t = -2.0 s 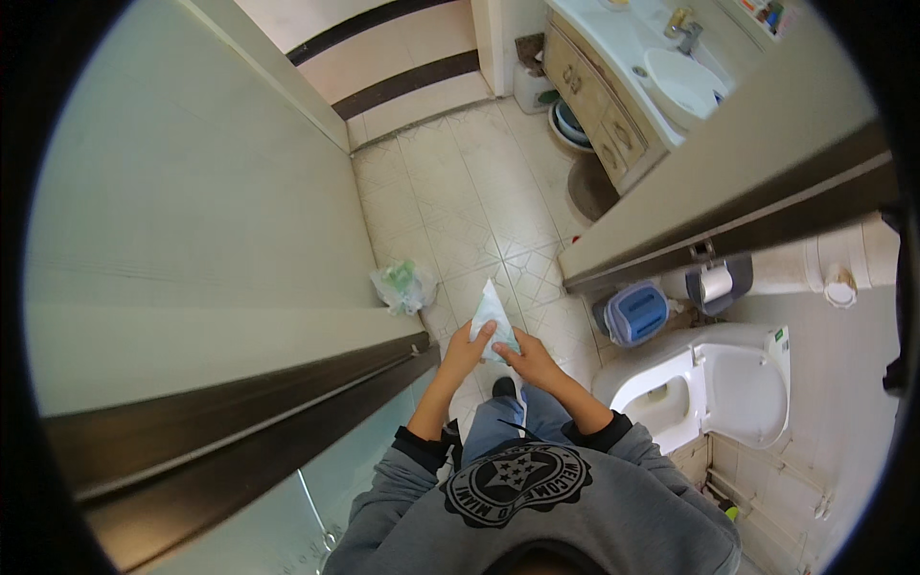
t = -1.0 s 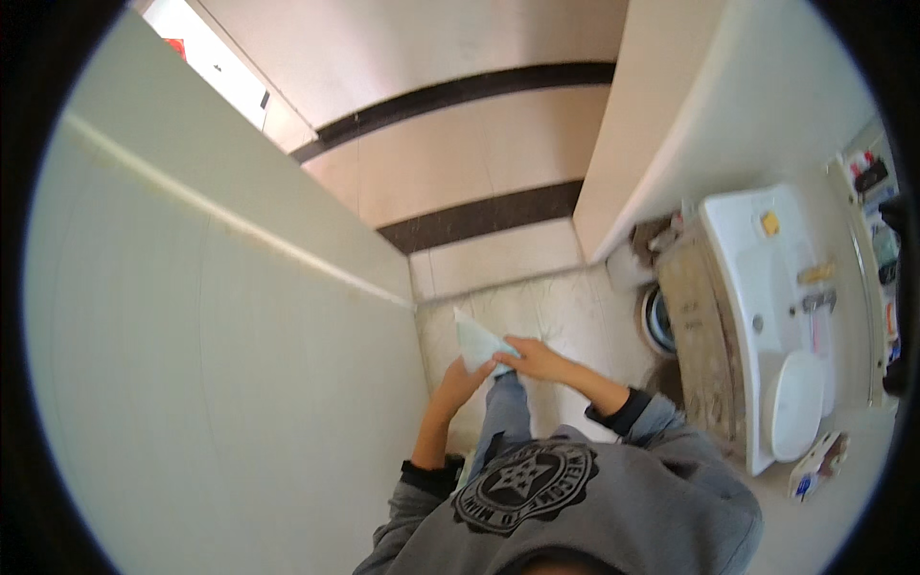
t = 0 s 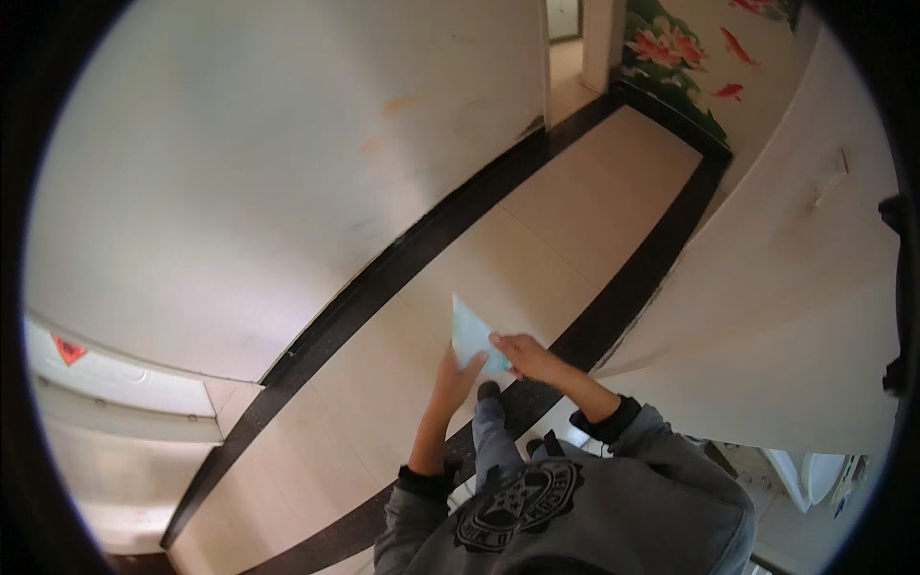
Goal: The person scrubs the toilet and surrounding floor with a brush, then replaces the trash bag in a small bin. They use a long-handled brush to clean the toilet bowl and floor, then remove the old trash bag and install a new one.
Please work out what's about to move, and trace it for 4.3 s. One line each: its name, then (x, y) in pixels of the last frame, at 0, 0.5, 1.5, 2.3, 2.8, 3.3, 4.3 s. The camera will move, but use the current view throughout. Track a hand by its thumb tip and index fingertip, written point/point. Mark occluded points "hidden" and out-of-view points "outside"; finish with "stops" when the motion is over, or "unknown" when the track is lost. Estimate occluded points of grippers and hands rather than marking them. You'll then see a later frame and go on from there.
white plastic bag with green print: (474, 338) (546, 152) (602, 36) outside outside outside outside
left hand: (482, 347)/(473, 335) (545, 155)/(544, 153) (602, 40)/(601, 43) outside outside outside outside
right hand: (494, 333)/(501, 360) (554, 159)/(558, 163) (608, 35)/(612, 41) outside outside outside outside

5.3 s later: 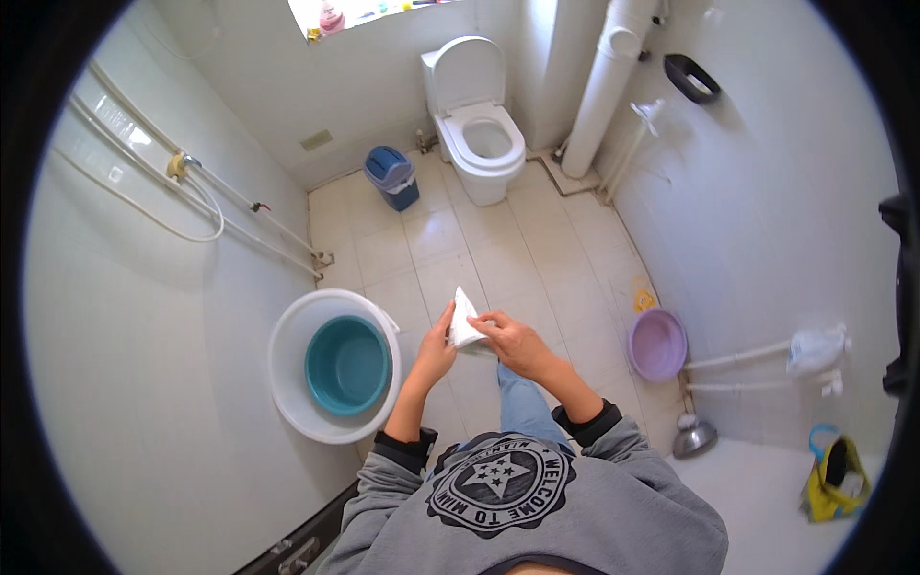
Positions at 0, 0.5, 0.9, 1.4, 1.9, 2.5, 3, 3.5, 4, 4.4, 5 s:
white plastic bag with green print: (463, 321) (409, 196) (382, 149) (362, 152) (369, 172) (369, 175) (323, 196) (341, 231) (354, 228) (360, 214) (355, 206)
blue bin lid with gray rim: (388, 167) (388, 167) (388, 167) (388, 167) (386, 163) (386, 165) (359, 168) (356, 214) (367, 222) stops
left hand: (454, 339)/(450, 296) (405, 216)/(393, 193) (389, 156)/(383, 154) (365, 152)/(352, 154) (371, 170)/(361, 177) (371, 173)/(362, 179) (326, 191)/(318, 201) (341, 229)/(338, 236) (353, 229)/(351, 232) (357, 216)/(356, 218) (347, 203)/(352, 202)
right hand: (486, 342)/(471, 322) (424, 194)/(411, 185) (393, 149)/(385, 144) (380, 145)/(381, 147) (389, 168)/(395, 158) (386, 172)/(395, 157) (366, 178)/(364, 163) (364, 222)/(360, 208) (378, 230)/(374, 217) (417, 192)/(413, 197) (421, 175)/(421, 178)

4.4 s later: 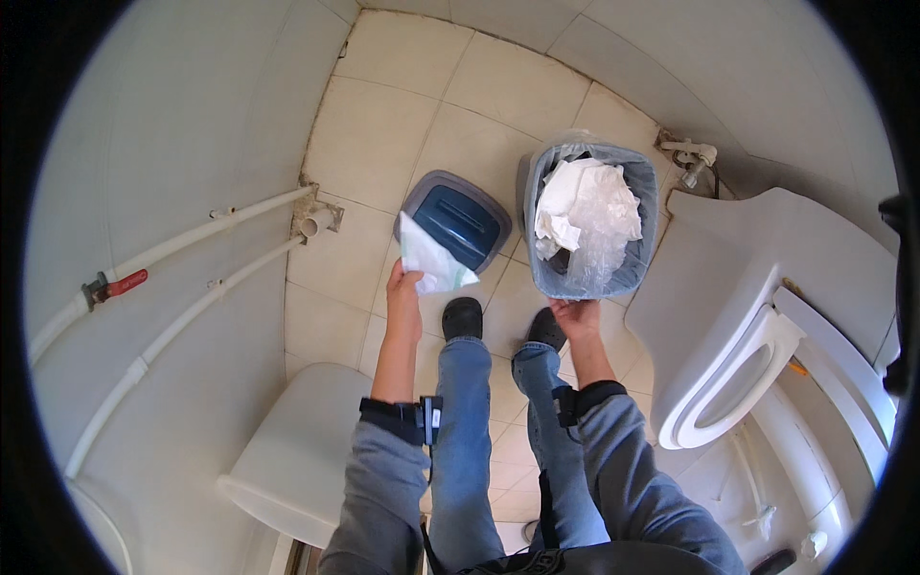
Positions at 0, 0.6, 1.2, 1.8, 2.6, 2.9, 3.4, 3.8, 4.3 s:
white plastic bag with green print: (430, 259) (432, 228) (518, 211) (536, 283) outside outside hidden hidden hidden
translucent trash bag with paper waste: (589, 218) (592, 221) (623, 234) (667, 295) outside hidden hidden hidden hidden
left hand: (420, 275)/(417, 252) (418, 198)/(433, 201) (545, 182)/(535, 178) (579, 223)/(571, 235) outside/(636, 569) outside unknown
right hand: (582, 277)/(568, 270) (623, 301)/(615, 301) (656, 289)/(659, 276) (684, 313)/(672, 312) (769, 482)/(767, 471) outside unknown

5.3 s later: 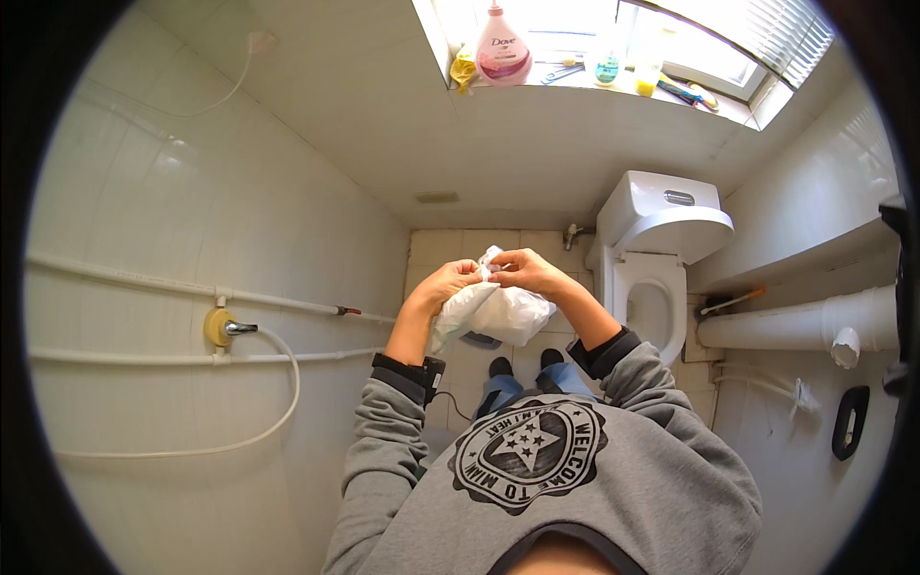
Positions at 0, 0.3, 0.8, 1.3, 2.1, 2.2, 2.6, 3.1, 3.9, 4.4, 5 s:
white plastic bag with green print: (457, 309) (453, 294) (444, 279) (480, 382) (442, 391) (439, 384) (423, 382) (431, 355) (481, 313) (491, 307) (506, 289)
translucent trash bag with paper waste: (512, 305) (501, 270) (487, 311) (475, 315) (419, 367) (420, 365) (414, 358) (409, 366) stops
left hand: (489, 270)/(488, 273) (454, 255)/(455, 260) (438, 254)/(442, 259) (473, 343)/(471, 334) (426, 377)/(427, 377) (423, 374)/(423, 375) (407, 378)/(404, 377) (410, 358)/(423, 354) (468, 316)/(469, 309) (477, 313)/(479, 290) (471, 298)/(480, 286)
right hand: (490, 280)/(487, 266) (509, 261)/(524, 272) (512, 321)/(524, 320) (471, 341)/(468, 337) (446, 381)/(442, 375) (445, 380)/(443, 374) (460, 371)/(458, 365) (440, 353)/(444, 344) (490, 330)/(488, 308) (499, 304)/(499, 303) (555, 289)/(539, 288)

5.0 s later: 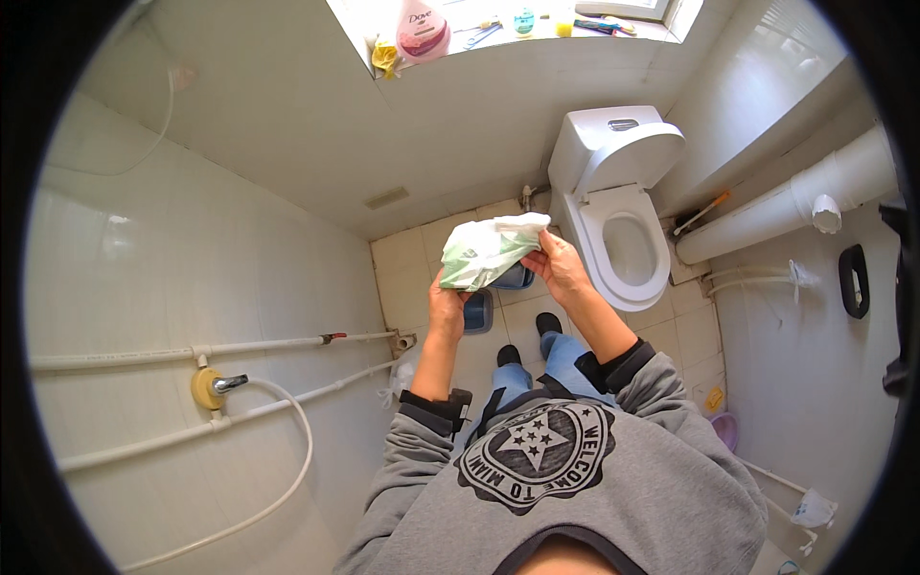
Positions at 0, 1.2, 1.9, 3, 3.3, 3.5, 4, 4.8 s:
white plastic bag with green print: (489, 249) (473, 223) (541, 228) (513, 241) (510, 248) (508, 233) (523, 232) (497, 260)
left hand: (457, 270)/(461, 256) (422, 247)/(433, 241) (508, 228)/(500, 207) (433, 246)/(430, 240) (412, 264)/(410, 267) (400, 265)/(400, 266) (517, 258)/(512, 246) (474, 240)/(475, 244)
right hand: (539, 232)/(522, 237) (553, 201)/(535, 204) (554, 175)/(543, 185) (562, 168)/(559, 174) (575, 200)/(575, 194) (579, 190)/(572, 188) (551, 174)/(547, 182) (517, 246)/(513, 252)

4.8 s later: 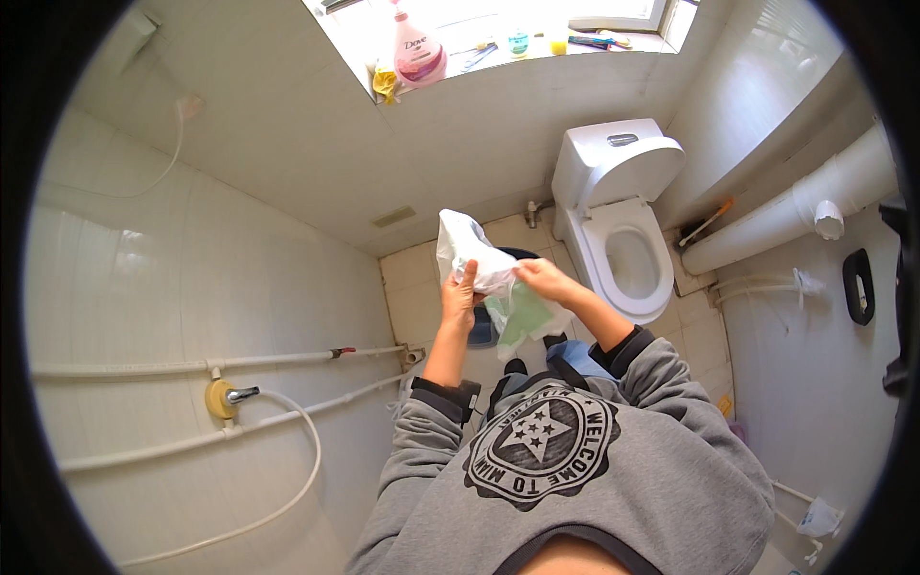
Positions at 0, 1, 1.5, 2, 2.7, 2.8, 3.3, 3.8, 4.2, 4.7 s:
white plastic bag with green print: (496, 280) (503, 282) (498, 273) (496, 288) (519, 333) (516, 328) (524, 291) (495, 282) (502, 301) (513, 282)
left hand: (473, 262)/(475, 265) (440, 277)/(444, 264) (417, 275)/(409, 279) (419, 285)/(413, 276) (459, 340)/(462, 337) (459, 332)/(464, 330) (483, 297)/(486, 298) (456, 289)/(458, 290) (490, 297)/(486, 300) (501, 284)/(502, 273)
right hand: (515, 267)/(511, 272) (537, 256)/(533, 242) (575, 210)/(581, 198) (567, 221)/(566, 204) (581, 302)/(577, 296) (572, 303)/(575, 297) (558, 292)/(552, 281) (526, 278)/(524, 284) (516, 297)/(518, 298) (534, 275)/(530, 267)

